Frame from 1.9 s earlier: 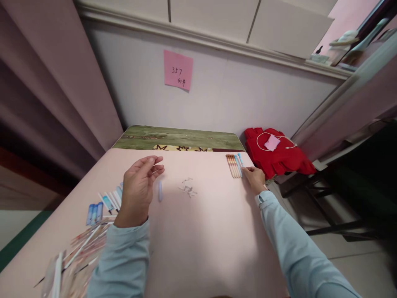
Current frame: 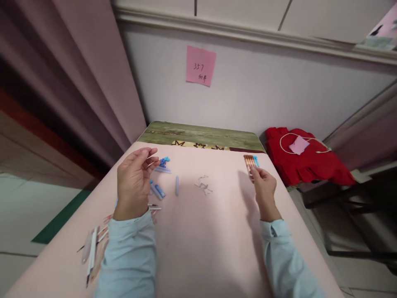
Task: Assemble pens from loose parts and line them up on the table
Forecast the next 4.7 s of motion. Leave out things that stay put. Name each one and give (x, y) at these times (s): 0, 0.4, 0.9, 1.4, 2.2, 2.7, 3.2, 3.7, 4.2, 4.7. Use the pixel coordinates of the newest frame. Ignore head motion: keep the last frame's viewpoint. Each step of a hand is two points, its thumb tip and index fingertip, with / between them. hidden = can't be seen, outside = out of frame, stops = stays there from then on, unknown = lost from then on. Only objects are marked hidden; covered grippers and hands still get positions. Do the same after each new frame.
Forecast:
pale blue lower pen barrel: hidden (139, 182) hidden hidden (186, 181) (222, 182) (219, 184) stops
bright blue upper pen barrel: hidden hidden (128, 180) (128, 180) (128, 180) (128, 180) (142, 182) (171, 161) (232, 168) (227, 166)
left hand: (150, 151)/(151, 151) (108, 160)/(106, 159) (132, 185)/(134, 183) (149, 200)/(143, 182) (185, 193)/(184, 172) (159, 176)/(160, 169) (144, 188)/(151, 181) (187, 177)/(183, 149) (207, 180)/(203, 159) (191, 184)/(197, 184)
right hand: (252, 169)/(251, 169) (222, 182)/(222, 183) (220, 183)/(220, 184) (219, 182)/(220, 184) (210, 184)/(208, 183) (219, 183)/(220, 181) (220, 186)/(221, 183) (220, 179)/(219, 176) (226, 175)/(224, 171) (224, 174)/(225, 171)

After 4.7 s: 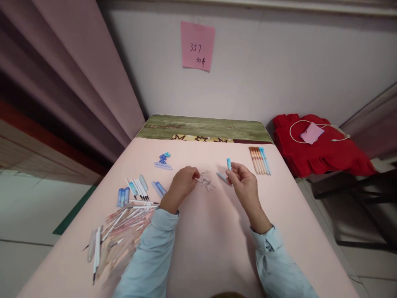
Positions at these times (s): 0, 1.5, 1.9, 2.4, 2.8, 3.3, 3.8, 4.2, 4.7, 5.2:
bright blue upper pen barrel: (229, 166) (165, 158) (146, 159) (153, 155) (164, 159) (188, 161) (179, 159) (182, 160) (169, 155) (180, 161)
small white pen plunger: hidden hidden hidden hidden (202, 174) (209, 164) (208, 162) (209, 162) hidden hidden
left hand: (193, 180)/(199, 179) (172, 153)/(173, 154) (164, 154)/(164, 154) (170, 156)/(170, 156) (180, 159)/(179, 158) (198, 163)/(197, 161) (200, 162)/(199, 160) (202, 164)/(201, 161) (181, 159)/(179, 156) (192, 162)/(190, 161)
right hand: (227, 170)/(228, 166) (224, 172)/(222, 171) (208, 175)/(206, 177) (204, 176)/(206, 180) (206, 174)/(206, 178) (213, 159)/(214, 158) (212, 163)/(213, 160) (212, 163)/(211, 160) (213, 169)/(209, 169) (215, 166)/(214, 168)

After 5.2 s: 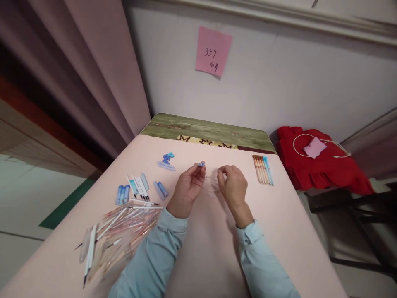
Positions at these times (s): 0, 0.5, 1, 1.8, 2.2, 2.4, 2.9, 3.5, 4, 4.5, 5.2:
bright blue upper pen barrel: (202, 165) (207, 169) (211, 170) (202, 166) (201, 167) (199, 166) (189, 161) (201, 165) (211, 169) (211, 171) (202, 166)
left hand: (198, 165)/(197, 163) (206, 167)/(206, 167) (211, 170)/(210, 170) (198, 166)/(198, 165) (200, 167)/(201, 167) (197, 165)/(197, 165) (185, 161)/(184, 160) (197, 165)/(197, 165) (207, 170)/(207, 169) (209, 171)/(210, 171) (199, 166)/(200, 166)
right hand: (221, 171)/(219, 173) (218, 175)/(218, 179) (219, 172)/(223, 180) (230, 177)/(231, 178) (223, 175)/(221, 173) (226, 173)/(224, 172) (231, 178)/(231, 178) (223, 180)/(221, 182) (222, 168)/(220, 169) (218, 171)/(215, 168) (228, 174)/(230, 176)

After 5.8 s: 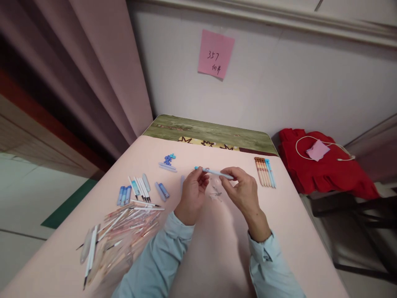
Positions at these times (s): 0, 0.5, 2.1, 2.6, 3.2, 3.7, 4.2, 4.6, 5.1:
pale blue lower pen barrel: (226, 176) (224, 176) hidden hidden (219, 178) (219, 180) (205, 186) stops
bright blue upper pen barrel: (202, 169) (201, 167) (201, 179) (174, 174) (187, 168) (199, 166) (178, 159) (178, 159) (182, 160)
white ink refill: hidden hidden hidden hidden (211, 171) (208, 177) (190, 171) stops
left hand: (202, 168)/(201, 169) (204, 167)/(201, 167) (200, 174)/(205, 180) (178, 171)/(176, 176) (189, 164)/(191, 168) (199, 166)/(201, 167) (179, 158)/(180, 158) (179, 158)/(180, 159) (182, 159)/(183, 159)

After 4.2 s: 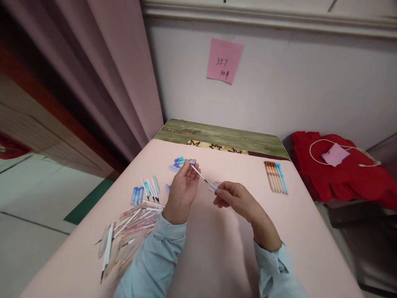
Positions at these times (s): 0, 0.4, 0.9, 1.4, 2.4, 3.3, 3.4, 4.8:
pale blue lower pen barrel: (215, 189) (215, 189) (213, 188) (216, 188) (234, 180) (231, 178) stops
bright blue upper pen barrel: (188, 161) (188, 162) (192, 163) (197, 164) (209, 171) (206, 170) stops
white ink refill: (200, 174) (200, 175) (201, 175) (208, 169) (221, 175) hidden hidden hidden
left hand: (189, 161)/(190, 161) (189, 161)/(190, 162) (192, 162)/(193, 162) (201, 162)/(201, 164) (214, 170)/(214, 172) (210, 169)/(211, 170) stops
right hand: (216, 192)/(217, 198) (217, 194)/(215, 200) (213, 192)/(212, 199) (215, 182)/(212, 187) (227, 178)/(226, 176) (227, 181)/(229, 178) (227, 182)/(229, 180) (225, 179)/(227, 182)

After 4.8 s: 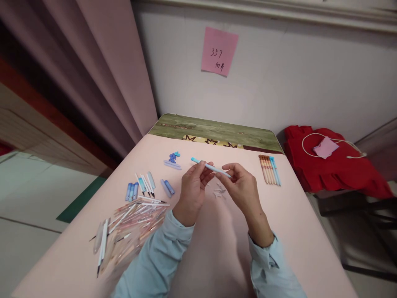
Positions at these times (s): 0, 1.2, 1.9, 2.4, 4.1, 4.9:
pale blue lower pen barrel: (223, 172) (219, 173) (218, 175) (237, 175) (235, 176) (228, 180)
bright blue upper pen barrel: (200, 163) (202, 161) (205, 162) (236, 153) (237, 150) (225, 155)
left hand: (206, 161)/(206, 163) (211, 162)/(212, 166) (214, 164)/(215, 168) (203, 160)/(203, 160) unknown
right hand: (219, 171)/(222, 175) (220, 171)/(220, 185) (216, 178)/(217, 181) (234, 168)/(234, 169) (235, 169)/(235, 168) (225, 174)/(227, 172)

